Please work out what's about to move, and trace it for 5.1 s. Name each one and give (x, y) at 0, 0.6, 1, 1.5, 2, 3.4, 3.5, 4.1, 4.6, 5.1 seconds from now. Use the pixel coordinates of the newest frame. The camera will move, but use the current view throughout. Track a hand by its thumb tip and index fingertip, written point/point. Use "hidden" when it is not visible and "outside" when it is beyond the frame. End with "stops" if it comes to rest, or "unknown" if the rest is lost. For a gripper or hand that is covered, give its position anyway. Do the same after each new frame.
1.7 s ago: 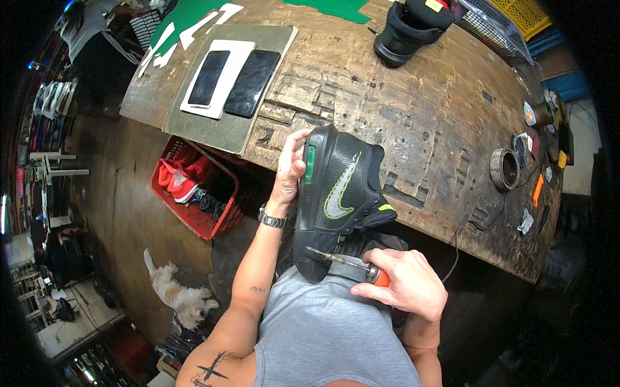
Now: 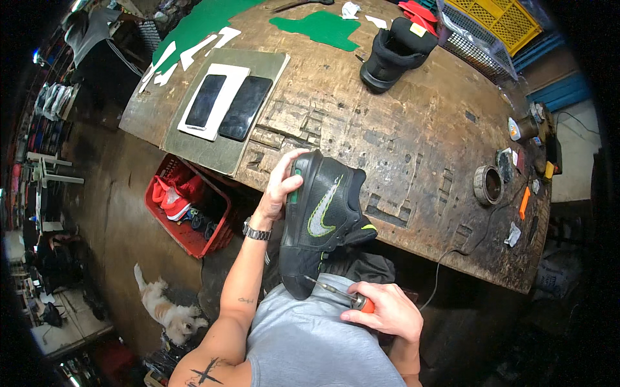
black sneaker with green-outlined swoosh: (322, 218) (319, 216) (289, 145) (301, 164) (322, 172) (325, 170) stops
soldering iron with orange handle: (356, 301) (362, 297) (380, 268) (377, 252) (390, 278) (341, 274) (339, 273) (330, 271) stops
left hand: (300, 177)/(306, 151) (300, 179)/(308, 148) (250, 141)/(223, 123) (278, 186)/(200, 147) (322, 210)/(203, 156) (327, 212)/(202, 150) stops
right hand: (337, 319)/(351, 298) (347, 314)/(359, 293) (363, 283)/(375, 259) (366, 253)/(378, 243) (382, 274)/(396, 273) (328, 270)/(338, 264) (325, 269)/(336, 262) (316, 267)/(327, 259) stops

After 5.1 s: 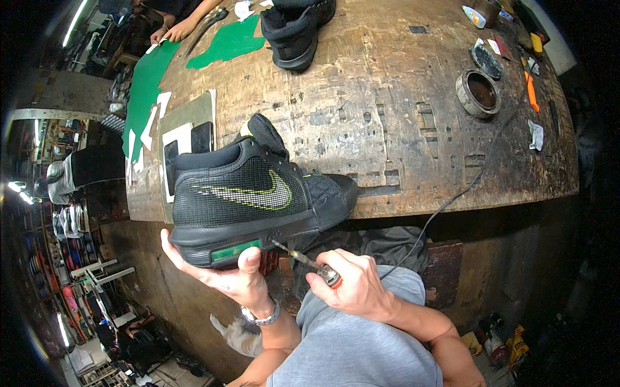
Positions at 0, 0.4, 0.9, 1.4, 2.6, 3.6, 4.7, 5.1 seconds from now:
black sneaker with green-outlined swoosh: (252, 195) (254, 194) (254, 195) (249, 195) (251, 197) (247, 203) (254, 205) (256, 209)
soldering iron with orange handle: (327, 274) (329, 277) (330, 275) (361, 257) (366, 248) (353, 243) (362, 239) (370, 260)
left hand: (255, 246)/(162, 233) (260, 246)/(161, 232) (254, 240)/(161, 233) (219, 235)/(165, 224) (212, 232)/(167, 223) (202, 237)/(174, 242) (217, 253)/(176, 256) (242, 275)/(175, 258)
right hand: (309, 277)/(320, 266) (311, 279)/(324, 267) (311, 280)/(323, 267) (343, 260)/(354, 247) (349, 251)/(361, 241) (333, 248)/(348, 231) (340, 242)/(355, 234) (349, 265)/(366, 254)

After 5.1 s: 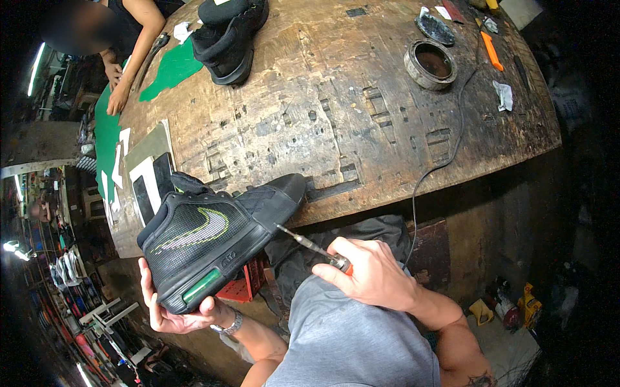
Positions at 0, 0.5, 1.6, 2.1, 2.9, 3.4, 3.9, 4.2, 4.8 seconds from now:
black sneaker with green-outlined swoosh: (213, 235) (221, 243) (225, 245) (226, 249) (227, 242) (236, 248) (243, 254) (244, 254) (255, 258)
soldering iron with orange handle: (339, 262) (351, 269) (333, 285) (342, 280) (344, 241) (337, 232) (328, 232) (325, 248) (348, 231)
left hand: (210, 301)/(153, 293) (234, 316)/(150, 303) (246, 319)/(154, 311) (251, 325)/(159, 315) (165, 289)/(160, 257) (204, 288)/(208, 269) (224, 300)/(233, 280) (225, 300)/(230, 280) (237, 309)/(223, 284)
right hand: (318, 272)/(335, 256) (331, 276)/(354, 266) (312, 292)/(330, 275) (319, 289)/(337, 275) (326, 247)/(340, 239) (318, 243)/(331, 228) (313, 244)/(325, 229) (313, 255)/(320, 242) (334, 240)/(345, 229)

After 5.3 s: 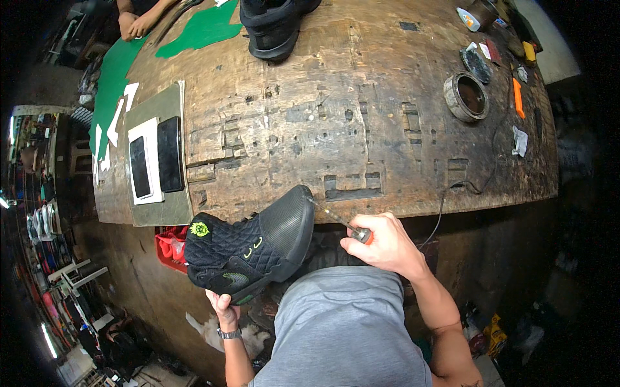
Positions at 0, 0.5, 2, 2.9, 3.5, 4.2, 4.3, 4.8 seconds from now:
black sneaker with green-outlined swoosh: (250, 247) (238, 241) (237, 244) (238, 244) (237, 245) (237, 244) (238, 244) (261, 237)
soldering iron with orange handle: (360, 233) (338, 227) (356, 232) (361, 236) (367, 235) (370, 239) (374, 238) (417, 181)
left hand: (224, 296)/(210, 266) (216, 286)/(215, 263) (213, 289)/(203, 261) (212, 289)/(198, 261) (209, 288)/(194, 259) (207, 288)/(189, 258) (209, 288)/(191, 258) (240, 285)/(221, 252)
right hand: (345, 241)/(356, 233) (320, 234)/(333, 232) (344, 241)/(357, 236) (351, 245)/(364, 240) (356, 247)/(369, 243) (362, 249)/(371, 246) (366, 251)/(376, 245) (408, 188)/(412, 139)

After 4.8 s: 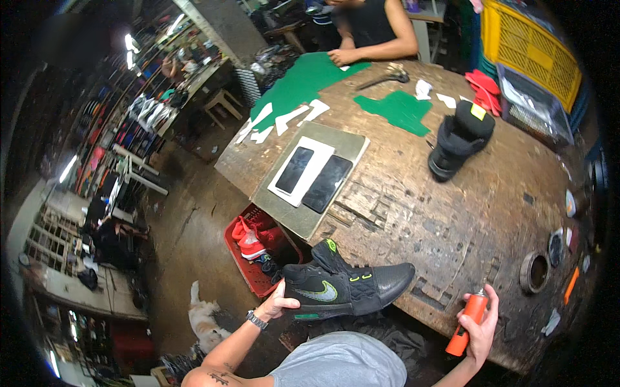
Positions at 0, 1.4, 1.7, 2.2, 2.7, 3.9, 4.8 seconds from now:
black sneaker with green-outlined swoosh: (344, 286) (391, 234) (391, 234) (393, 234) (394, 231) (388, 247) (388, 247)
soldering iron with orange handle: (471, 314) (462, 294) stops
left hand: (297, 305)/(299, 273) (367, 283)/(355, 244) (372, 281)/(355, 242) (377, 279)/(353, 241) (378, 276)/(354, 241) outside (378, 279)/(402, 249)
right hand: (463, 315)/(485, 284) (449, 307)/(475, 269) stops

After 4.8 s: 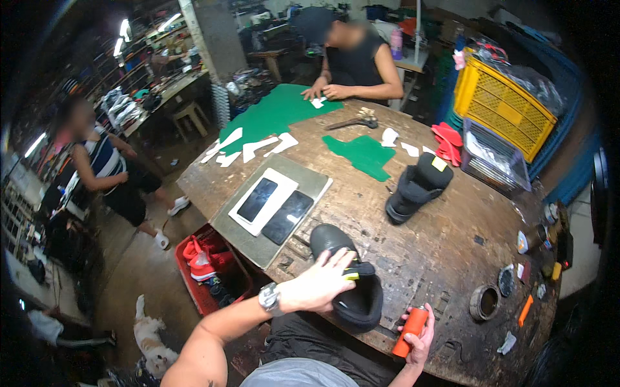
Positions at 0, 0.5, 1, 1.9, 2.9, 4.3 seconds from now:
black sneaker with green-outlined swoosh: (347, 279) (347, 279) (359, 282) (367, 282) (327, 268) (321, 264)
left hand: (333, 309)/(357, 283) (381, 324)/(381, 261) (374, 310)/(380, 257) (369, 298)/(377, 270) (322, 264)/(323, 254) (306, 251)/(322, 257)

